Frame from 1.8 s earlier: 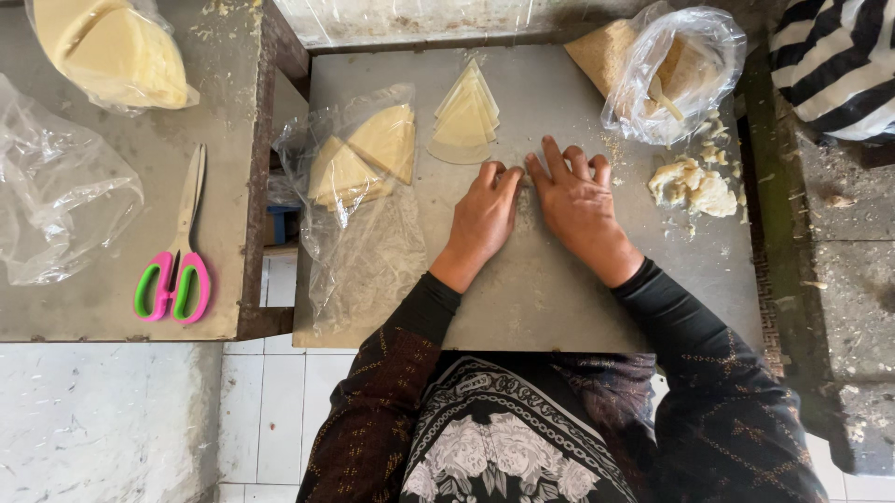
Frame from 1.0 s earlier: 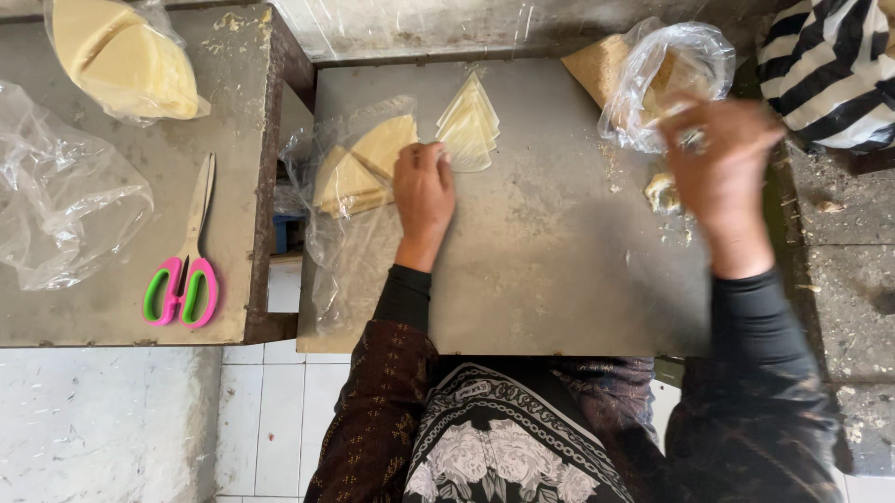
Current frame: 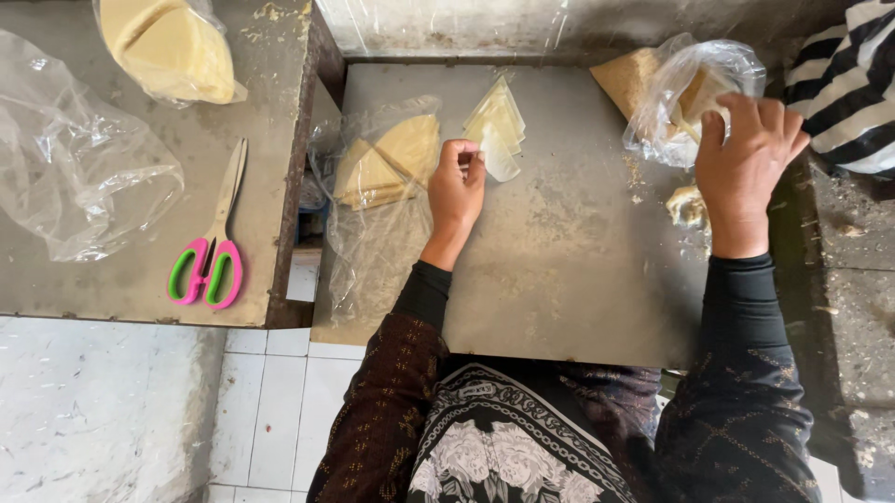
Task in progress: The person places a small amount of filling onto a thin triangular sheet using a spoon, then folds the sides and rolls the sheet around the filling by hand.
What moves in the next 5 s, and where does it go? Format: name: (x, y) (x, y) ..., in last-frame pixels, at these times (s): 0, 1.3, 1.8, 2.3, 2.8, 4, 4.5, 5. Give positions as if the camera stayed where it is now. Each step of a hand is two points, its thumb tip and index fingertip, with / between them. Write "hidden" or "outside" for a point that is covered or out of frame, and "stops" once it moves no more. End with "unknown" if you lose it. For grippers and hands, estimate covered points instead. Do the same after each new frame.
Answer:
small pale plastic spoon: (687, 126) hidden (720, 107) (592, 195) (561, 212) (681, 123) stops
thin triangular pastry sheet: (495, 151) (550, 207) (548, 207) stops
left hand: (482, 155)/(473, 149) (524, 211)/(517, 203) (519, 214)/(513, 207) (518, 216)/(511, 210) (517, 216)/(509, 210) (526, 215)/(522, 205) (528, 220)/(524, 210) (530, 223)/(528, 211)
right hand: (711, 124)/(712, 118) (711, 132)/(703, 126) (751, 129)/(744, 121) (629, 198)/(622, 192) (597, 217)/(582, 209) (638, 186)/(645, 161) (577, 226)/(566, 218) (555, 226)/(551, 215)

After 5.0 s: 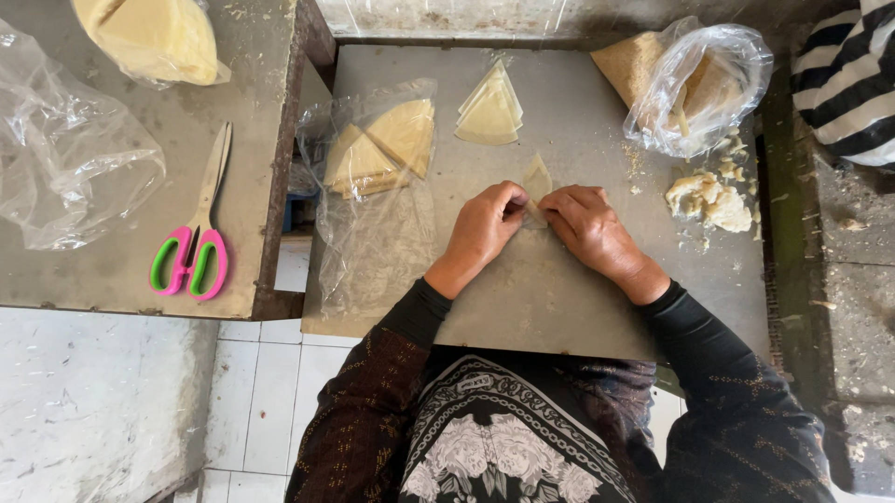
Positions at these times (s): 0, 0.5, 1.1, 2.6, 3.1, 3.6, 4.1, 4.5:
thin triangular pastry sheet: (537, 194) (537, 188) (538, 185) (535, 181) (536, 181) (536, 180) (536, 175) (534, 172)
left hand: (524, 212)/(522, 200) (529, 227)/(530, 208) (530, 225)/(529, 207) (528, 195)/(523, 191) (529, 195)/(521, 190) (527, 186)/(521, 181) (529, 181)/(521, 175) (524, 170)/(519, 166)
right hand: (550, 215)/(545, 204) (549, 225)/(543, 212) (550, 216)/(545, 203) (538, 204)/(543, 195) (542, 199)/(543, 191) (544, 191)/(544, 182) (548, 180)/(545, 173) (547, 177)/(543, 169)

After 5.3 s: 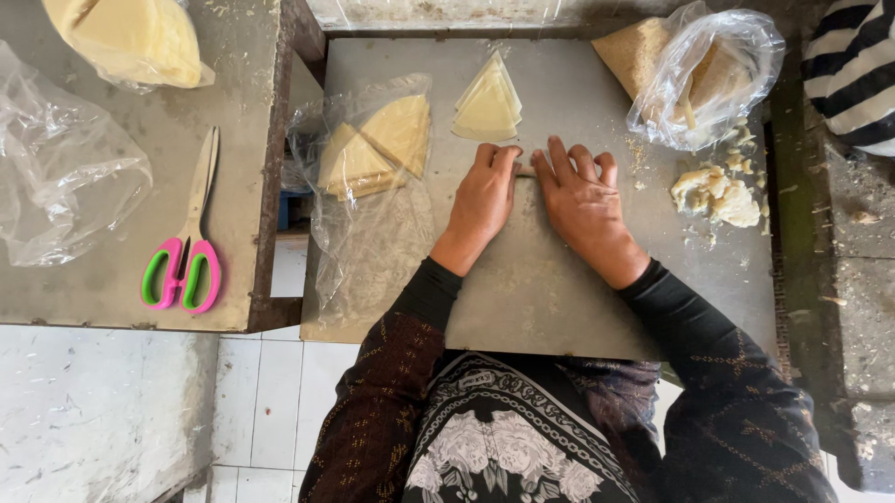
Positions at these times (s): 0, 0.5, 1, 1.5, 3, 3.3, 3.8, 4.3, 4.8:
small pale plastic spoon: (685, 105) (685, 105) (685, 105) (685, 105) (685, 105) (685, 105) (689, 97) (701, 94) (666, 141)
thin triangular pastry sheet: (526, 170) (531, 160) (786, 50) hidden hidden hidden hidden hidden hidden
thin triangular pastry sheet: (487, 110) (487, 110) (487, 110) (483, 112) (565, 134) (543, 187) (554, 192) (548, 192) (544, 196)
left hand: (516, 168)/(515, 154) (514, 164)/(512, 150) (467, 136)/(447, 118) (457, 130)/(452, 121) (477, 137)/(473, 129) (524, 174)/(514, 183) (529, 197)/(518, 184) (521, 194)/(511, 185) (517, 201)/(507, 191)
right hand: (556, 186)/(540, 152) (548, 167)/(538, 147) (756, 100)/(758, 101) (782, 60)/(787, 63) (584, 145)/(577, 144) (565, 204)/(564, 195) (695, 110)/(705, 108) (731, 112)/(725, 114) (703, 164)/(696, 161)

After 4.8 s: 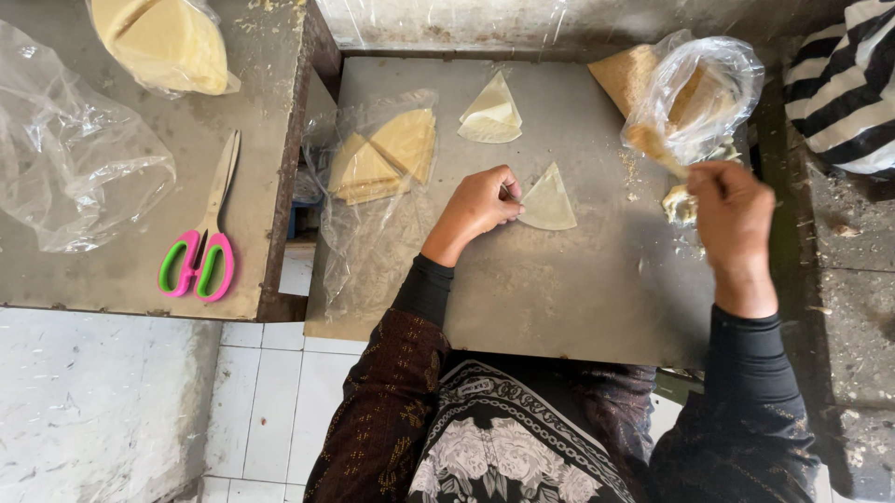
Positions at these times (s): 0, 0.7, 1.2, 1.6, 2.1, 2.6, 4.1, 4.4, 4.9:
small pale plastic spoon: (663, 154) (564, 211) (640, 157) (701, 117) stops
left hand: (522, 208)/(513, 198) (522, 209)/(515, 200) (526, 204)/(517, 199) (526, 195)/(521, 195) (528, 205)/(524, 196) (538, 211)/(534, 196) (542, 218)/(542, 211) (543, 206)/(539, 196) (547, 218)/(540, 210)
right hand: (698, 177)/(690, 174) (609, 236)/(595, 213) (686, 183)/(680, 182) (735, 134)/(742, 122) (581, 230)/(572, 217) (564, 218)/(560, 207) (560, 221)/(560, 213) stops

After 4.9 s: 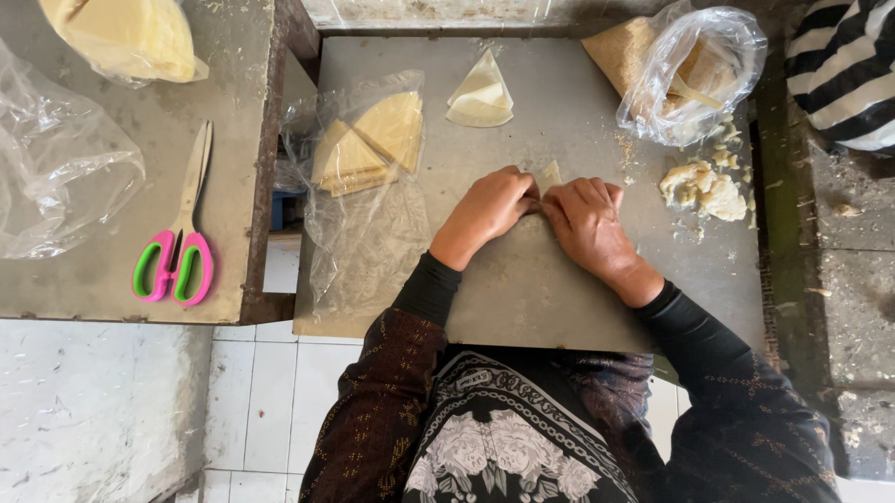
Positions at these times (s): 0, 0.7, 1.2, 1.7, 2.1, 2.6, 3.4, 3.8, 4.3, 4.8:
thin triangular pastry sheet: (545, 184) (547, 183) (544, 185) (543, 178) (541, 156) (541, 153) hidden hidden hidden hidden
thin triangular pastry sheet: (480, 95) (480, 95) (480, 95) (480, 95) (480, 95) (480, 95) (493, 86) (551, 129) (542, 192) (537, 195)
left hand: (537, 205)/(529, 197) (537, 187)/(530, 183) (537, 184)/(530, 180) (537, 168)/(528, 166) (527, 162)/(529, 149) (525, 165)/(531, 147) (484, 96)/(485, 85) (551, 97)/(535, 114) (530, 185)/(518, 168) (514, 193)/(509, 181)
right hand: (545, 209)/(547, 198) (547, 200)/(549, 192) (554, 193)/(553, 188) (570, 200)/(559, 171) (567, 163)/(559, 126) (552, 159)/(554, 149) (844, 100)/(852, 94) (801, 91)/(794, 91) (698, 102)/(706, 98) (709, 111)/(703, 118)

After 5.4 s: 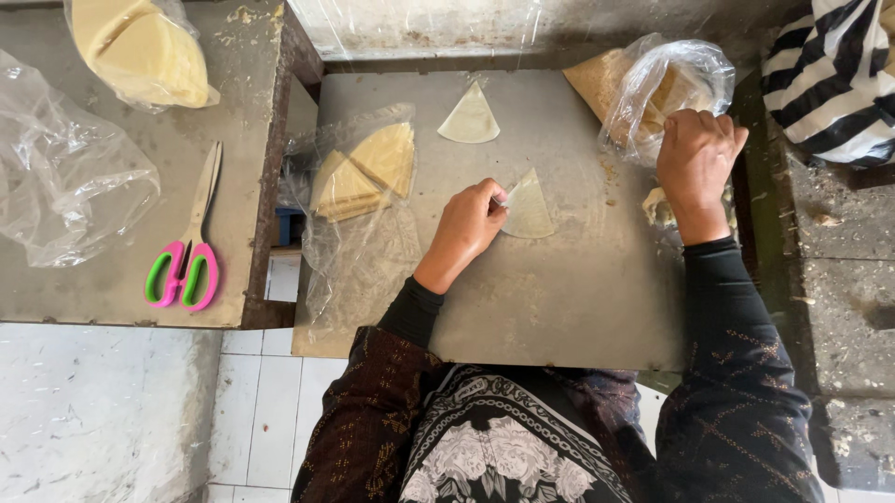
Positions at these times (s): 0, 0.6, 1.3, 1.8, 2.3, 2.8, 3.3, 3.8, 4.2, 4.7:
small pale plastic spoon: (657, 123) (691, 113) (558, 216) (543, 225) (544, 220) (690, 127) (660, 127) stops
left hand: (503, 208)/(498, 198) (500, 207)/(495, 199) (501, 203)/(499, 198) (502, 204)/(499, 200) (499, 206)/(496, 200) (502, 206)/(500, 199) (505, 203)/(504, 195) (515, 221)/(510, 212) (515, 216)/(516, 207) (521, 226)/(516, 203)
right hand: (677, 128)/(675, 133) (726, 130)/(718, 128) (591, 217)/(588, 218) (576, 231)/(568, 223) (581, 235)/(572, 222) (716, 140)/(723, 135) (559, 241)/(550, 227) (574, 233)/(561, 221) (572, 226)/(563, 215) (560, 229)/(559, 219)

